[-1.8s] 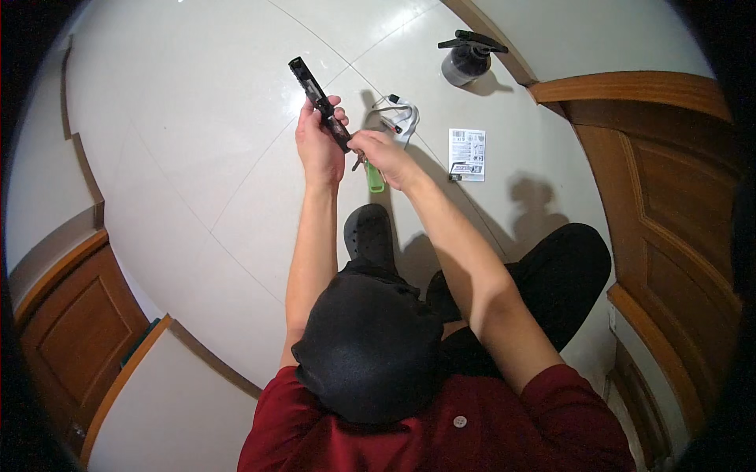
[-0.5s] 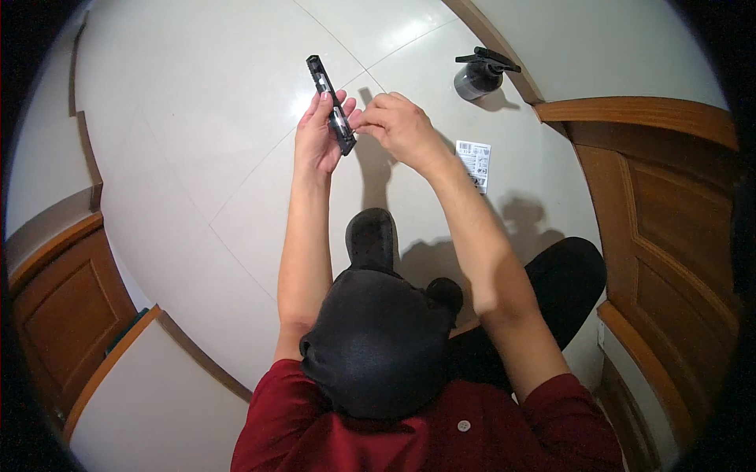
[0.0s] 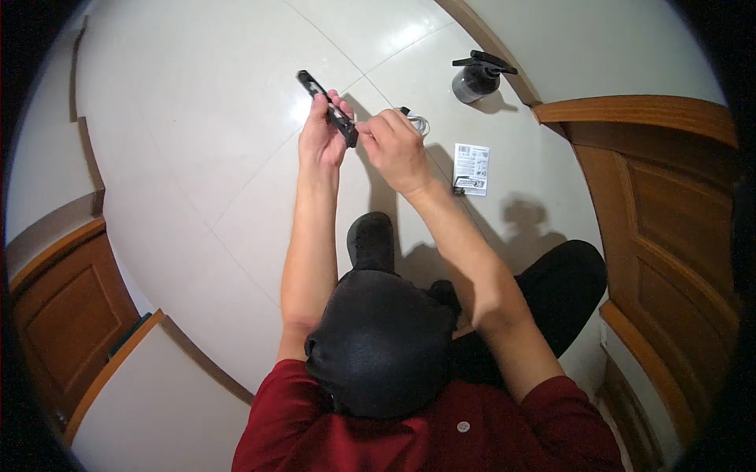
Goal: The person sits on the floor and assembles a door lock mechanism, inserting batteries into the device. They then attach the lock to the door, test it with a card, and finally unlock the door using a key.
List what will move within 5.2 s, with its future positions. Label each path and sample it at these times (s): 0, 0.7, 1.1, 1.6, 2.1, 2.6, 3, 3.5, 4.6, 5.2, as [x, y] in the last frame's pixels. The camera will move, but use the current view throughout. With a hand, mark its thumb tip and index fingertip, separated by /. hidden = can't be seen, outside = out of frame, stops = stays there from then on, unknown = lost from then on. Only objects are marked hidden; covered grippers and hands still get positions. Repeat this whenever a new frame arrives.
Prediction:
black battery holder: [328, 109] [327, 104] [345, 93] [323, 113] [320, 119] [325, 130] [326, 115] [334, 118] [341, 146] [351, 146]
keys with green tag and lanyard: [408, 127] [372, 148] [383, 159] [373, 149] [394, 123] [400, 121] [390, 158] hidden [387, 127] [394, 108]
silver and black battery: [341, 123] [342, 123] [342, 126] [342, 129] [344, 133] [346, 138] [343, 131] hidden hidden hidden
silver and black battery: [315, 91] [317, 85] [313, 93] [308, 102] [310, 116] [315, 126] [309, 98] [322, 98] hidden [341, 127]
left hand: [319, 95]/[327, 93] [320, 93]/[327, 90] [343, 90]/[354, 82] [305, 107]/[325, 100] [287, 122]/[333, 116] [301, 129]/[336, 124] [308, 104]/[327, 98] [317, 102]/[336, 102] [333, 131]/[350, 133] [337, 135]/[353, 125]
right hand: [364, 133]/[365, 128] [358, 133]/[356, 125] [366, 142]/[372, 153] [369, 131]/[368, 147] [368, 132]/[374, 143] [364, 117]/[369, 128] [378, 112]/[378, 123] [360, 127]/[360, 121] [389, 126]/[394, 122] [371, 135]/[366, 126]

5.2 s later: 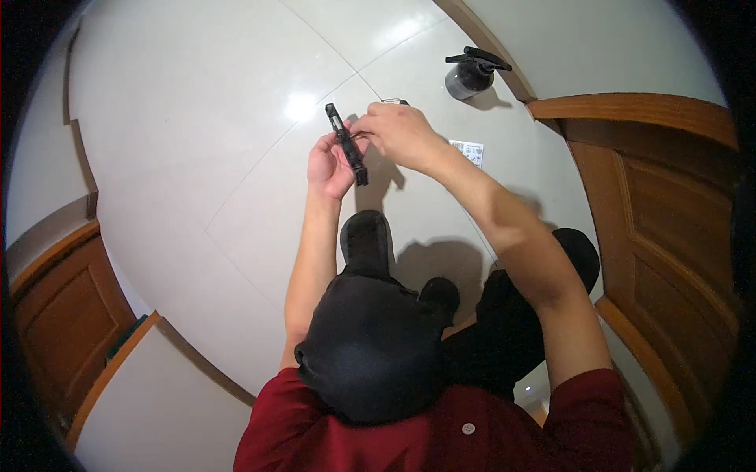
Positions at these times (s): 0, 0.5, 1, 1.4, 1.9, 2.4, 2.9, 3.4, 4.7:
black battery holder: [347, 144] [361, 135] [364, 139] [350, 146] [353, 142] [368, 163] [352, 182] [263, 205] [432, 100]
keys with green tag and lanyard: [391, 105] [391, 104] [394, 102] [412, 118] [407, 116] [391, 109] [412, 125] [415, 131] [471, 179]
orange and white battery pack: [469, 156] [469, 156] [469, 156] [469, 156] [469, 156] [469, 156] [469, 156] [469, 156] [486, 48]
silver and black battery: [337, 124] [345, 108] [348, 110] hidden hidden hidden [416, 159] stops
left hand: [333, 133]/[349, 122] [347, 121]/[366, 117] [347, 120]/[367, 118] [315, 118]/[337, 111] [321, 114]/[339, 106] [355, 128]/[370, 131] [349, 142]/[364, 145] [263, 157]/[281, 153] [487, 64]/[478, 51]
right hand: [368, 133]/[362, 123] [365, 129]/[365, 123] [369, 126]/[369, 122] [351, 133]/[348, 124] [359, 130]/[360, 122] [382, 125]/[382, 117] [412, 116]/[411, 111] [425, 119]/[416, 109] [552, 91]/[561, 57]

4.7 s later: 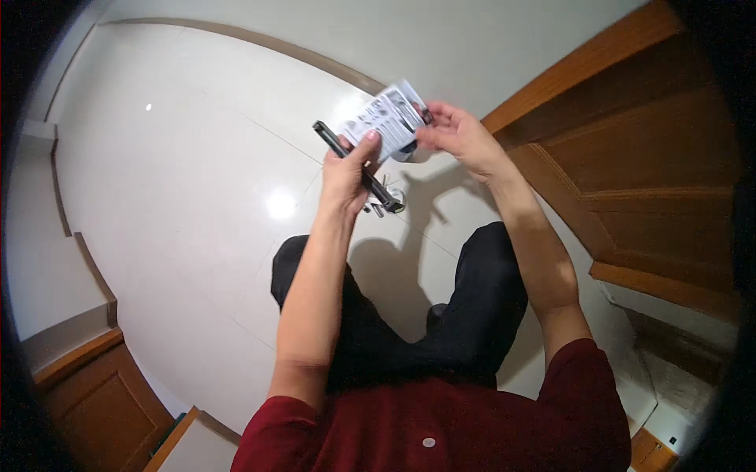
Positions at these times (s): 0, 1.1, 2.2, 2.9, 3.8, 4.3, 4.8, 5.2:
black battery holder: [359, 168] [339, 158] [345, 154] [341, 156] [350, 151] [353, 154] [291, 169] [307, 232]
orange and white battery pack: [386, 122] [370, 125] [388, 115] [379, 110] [366, 114] [377, 111] [331, 160] [326, 210]
left hand: [379, 135]/[375, 129] [356, 128]/[335, 144] [355, 120]/[339, 133] [348, 123]/[333, 137] [357, 121]/[343, 135] [345, 123]/[337, 130] [316, 152]/[303, 154] [312, 216]/[303, 222]
right hand: [420, 130]/[425, 104] [386, 115]/[377, 113] [407, 110]/[398, 103] [403, 143]/[403, 116] [383, 117]/[386, 116] [405, 97]/[398, 96] [343, 172]/[343, 166] [341, 210]/[345, 210]

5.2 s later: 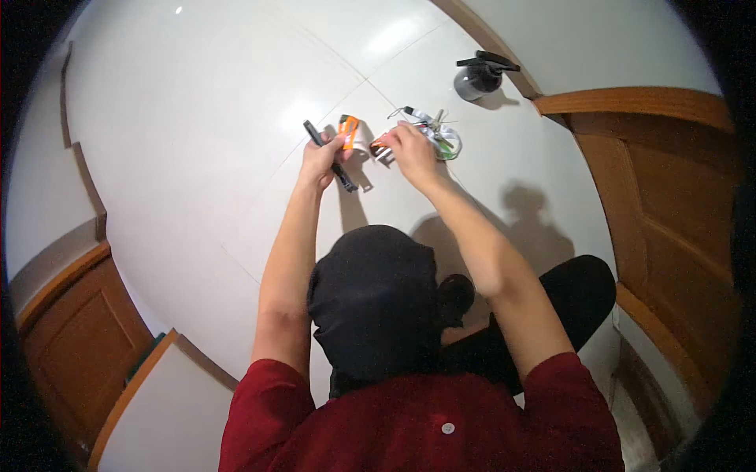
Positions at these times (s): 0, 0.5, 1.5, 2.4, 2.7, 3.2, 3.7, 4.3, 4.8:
black battery holder: [330, 156] [342, 145] [351, 125] [351, 124] [326, 117] [333, 155] [334, 162] [327, 162] [319, 179]
orange and white battery pack: [364, 139] [352, 126] [352, 126] [352, 126] [352, 126] [347, 130] [351, 141] [335, 146] [331, 152]
orange and black battery: hidden [374, 121] [371, 97] [349, 126] [335, 147] [349, 177] hidden hidden hidden
left hand: [341, 136]/[327, 142] [292, 121]/[340, 124] [331, 98]/[357, 88] [329, 91]/[353, 82] [304, 88]/[336, 83] [336, 122]/[342, 131] [343, 141]/[328, 150] [339, 144]/[329, 148] [323, 159]/[314, 167]
right hand: [382, 137]/[388, 138] [384, 129]/[384, 118] [365, 108]/[368, 82] [352, 115]/[343, 98] [407, 100]/[409, 98] [368, 143]/[368, 138] [381, 149]/[377, 138] [368, 152]/[370, 143] [364, 144]/[364, 141]

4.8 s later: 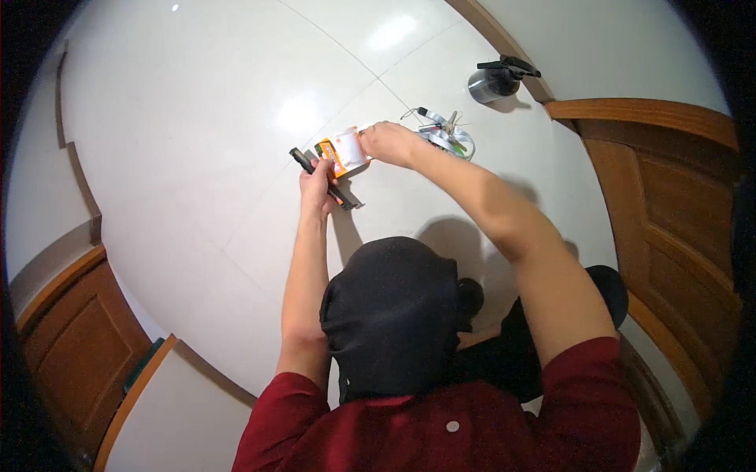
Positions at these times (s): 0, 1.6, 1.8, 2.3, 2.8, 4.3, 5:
black battery holder: [325, 179] [349, 130] [353, 131] [336, 123] [325, 165] [326, 154] [357, 141]
orange and white battery pack: [344, 152] hidden hidden hidden [340, 147] [353, 117] [353, 117]
orange and black battery: hidden [364, 166] [367, 169] [353, 159] hidden hidden [360, 183]
orange and black battery: hidden hidden [347, 100] [333, 123] hidden hidden [358, 147]
orange and black battery: hidden hidden hidden hidden hidden [385, 105] [385, 75]
left hand: [328, 159]/[320, 167] [324, 99]/[351, 99] [329, 101]/[356, 106] [305, 96]/[337, 89] [346, 175]/[323, 146] [322, 133]/[334, 136] [348, 122]/[361, 114]
right hand: [372, 143]/[372, 140] [362, 80]/[357, 69] [349, 88]/[352, 84] [348, 123]/[346, 98] [362, 161]/[368, 147] [395, 103]/[388, 96] [395, 76]/[376, 62]

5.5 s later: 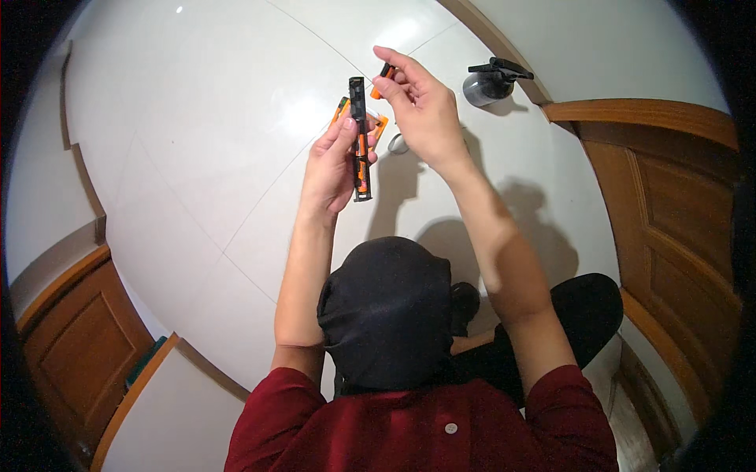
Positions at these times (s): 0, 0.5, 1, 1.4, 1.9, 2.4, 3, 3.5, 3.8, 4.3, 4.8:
black battery holder: [360, 139] [370, 142] [380, 140] [378, 143] [377, 139] [370, 130] [314, 149] [324, 120] [299, 64] [226, 383] [330, 392]
orange and black battery: [363, 179] [372, 181] [382, 181] [379, 182] hidden hidden hidden [341, 150] [360, 146] [375, 391] [394, 415]
orange and black battery: [361, 144] [371, 148] [382, 149] [380, 148] hidden hidden hidden [322, 121] [312, 74] [265, 387] [349, 398]
orange and black battery: [383, 80] [374, 91] [388, 90] [379, 98] [382, 102] [381, 107] [338, 95] [300, 88] outside [60, 351] [249, 367]
left hand: [349, 120]/[364, 111] [361, 121]/[372, 109] [375, 122]/[379, 108] [370, 121]/[377, 108] [377, 118]/[381, 109] [385, 121]/[383, 113] [300, 123]/[314, 121] [313, 105]/[321, 88] [304, 54]/[292, 3] [172, 428]/[111, 289] [286, 410]/[282, 343]
right hand: [377, 86]/[381, 57] [370, 92]/[377, 71] [386, 86]/[396, 75] [378, 98]/[379, 80] [392, 89]/[386, 76] [391, 95]/[385, 84] [459, 111]/[464, 115] [405, 119]/[389, 125] [364, 127]/[350, 111] [529, 342]/[513, 230] [491, 313]/[467, 268]

